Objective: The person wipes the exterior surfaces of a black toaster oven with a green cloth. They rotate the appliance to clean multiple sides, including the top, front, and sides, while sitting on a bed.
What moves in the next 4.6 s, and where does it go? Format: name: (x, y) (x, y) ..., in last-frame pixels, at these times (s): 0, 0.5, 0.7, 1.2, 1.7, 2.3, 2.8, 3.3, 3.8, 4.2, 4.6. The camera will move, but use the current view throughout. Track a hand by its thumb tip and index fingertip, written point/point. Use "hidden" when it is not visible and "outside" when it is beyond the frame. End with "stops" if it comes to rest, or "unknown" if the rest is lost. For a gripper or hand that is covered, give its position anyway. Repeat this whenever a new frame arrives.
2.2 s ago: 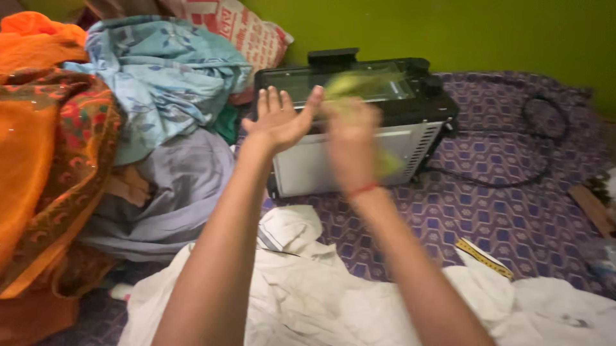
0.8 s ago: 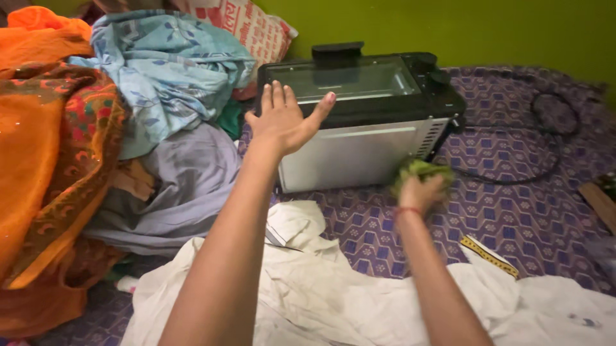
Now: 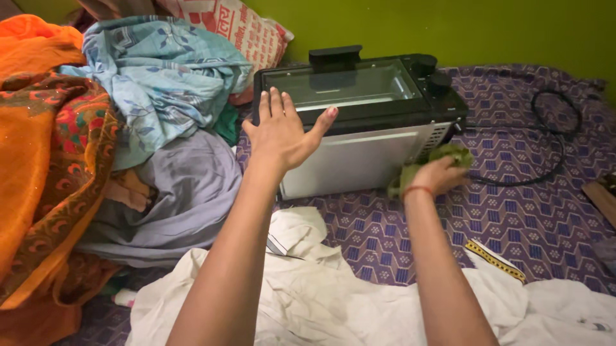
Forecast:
black toaster oven: (358, 123) (359, 123) (353, 126) (357, 128) (352, 130) (352, 130) (356, 121) (356, 125) (358, 130) (358, 137) (359, 152)
green cloth: (433, 165) (329, 170) (404, 169) (484, 105) (444, 114) (462, 140) (322, 158) (354, 121) (368, 140) (405, 54) (415, 82)
left hand: (332, 115)/(281, 92) (331, 114)/(281, 93) (332, 115)/(278, 92) (335, 120)/(278, 93) (335, 152)/(279, 112) (262, 123)/(237, 109) (241, 125)/(243, 115) (259, 108)/(250, 114) (255, 80)/(257, 95) (279, 90)/(271, 94) (288, 88)/(276, 108)
right hand: (448, 153)/(467, 158) (297, 199)/(278, 182) (388, 181)/(388, 164) (507, 87)/(486, 85) (448, 119)/(463, 111) (444, 143)/(479, 124) (265, 174)/(276, 151) (317, 134)/(327, 106) (340, 162)/(347, 127) (384, 50)/(401, 33) (370, 71)/(378, 70)

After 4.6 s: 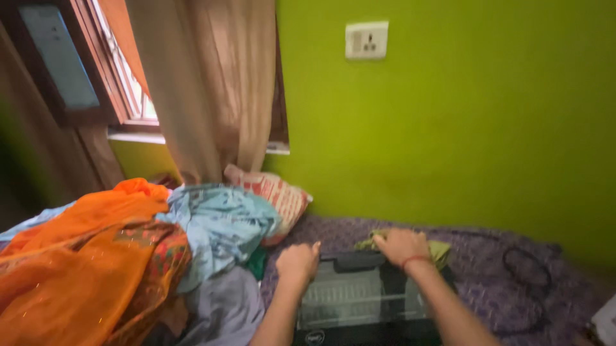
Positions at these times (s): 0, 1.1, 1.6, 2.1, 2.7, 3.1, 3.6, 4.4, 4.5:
black toaster oven: (371, 300) (382, 323) (380, 324) (376, 325) (383, 328) (385, 324) (383, 323) stops
green cloth: (409, 248) (416, 267) (419, 315) outside (364, 334) (331, 330) (331, 342) outside outside
left hand: (318, 244)/(307, 257) (323, 259)/(302, 265) (323, 258)/(316, 264) (328, 264)/(317, 272) (318, 248)/(326, 273) (325, 251)/(327, 270) (342, 275)/(318, 272) (341, 267)/(293, 250) (338, 267)/(291, 248)
right hand: (376, 238)/(382, 237) (398, 269)/(404, 254) (396, 310)/(406, 309) (384, 341)/(396, 339) (343, 322)/(352, 318) (310, 323)/(313, 317) outside outside outside

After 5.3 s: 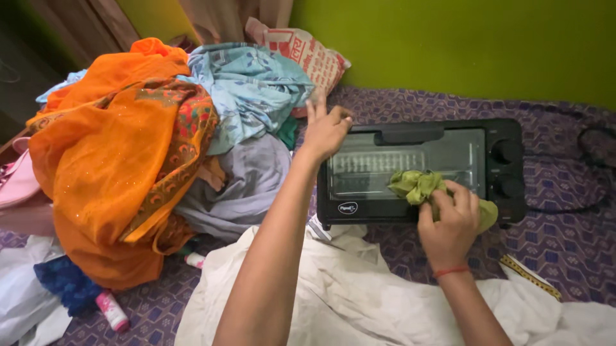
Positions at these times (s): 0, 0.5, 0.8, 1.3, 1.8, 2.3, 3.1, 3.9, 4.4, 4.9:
black toaster oven: (420, 173) (420, 171) (419, 168) (419, 173) (417, 174) (421, 177) (424, 198) (411, 186) (406, 193) (400, 200)
green cloth: (433, 192) (464, 234) (494, 170) (443, 176) (429, 183) (421, 201) (501, 278) (474, 271) (477, 280) (479, 285)
left hand: (351, 119)/(349, 116) (341, 121)/(338, 120) (340, 122)/(336, 122) (341, 125)/(337, 125) (340, 124)/(335, 126) (336, 125)/(336, 129) (325, 162)/(335, 152) (322, 139)/(331, 140) (309, 171)/(317, 157) (298, 213)/(306, 204)
right hand: (428, 203)/(432, 195) (480, 249)/(482, 232) (503, 200)/(504, 187) (432, 169)/(432, 159) (411, 177)/(412, 171) (415, 208)/(409, 201) (526, 226)/(504, 221) (495, 227)/(472, 226) (503, 242)/(478, 242) (503, 254)/(497, 251)

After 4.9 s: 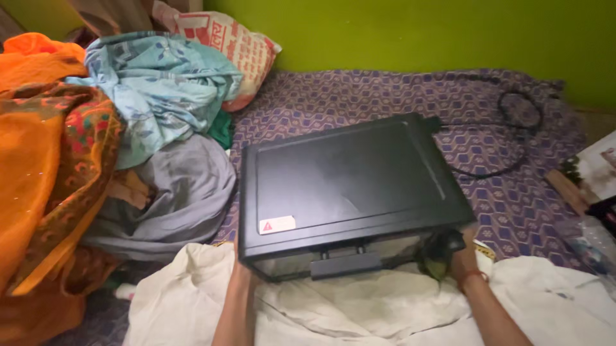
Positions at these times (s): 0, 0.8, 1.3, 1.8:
black toaster oven: (351, 197) (344, 164) (349, 157) (349, 157)
green cloth: (436, 266) (436, 250) (435, 216) (435, 221)
left hand: (249, 228)/(257, 216) (239, 172)/(252, 167) (254, 153)/(240, 146) (484, 193)/(469, 146)
right hand: (453, 234)/(448, 231) (446, 225)/(440, 213) (432, 195)/(432, 192) (440, 196)/(429, 200)

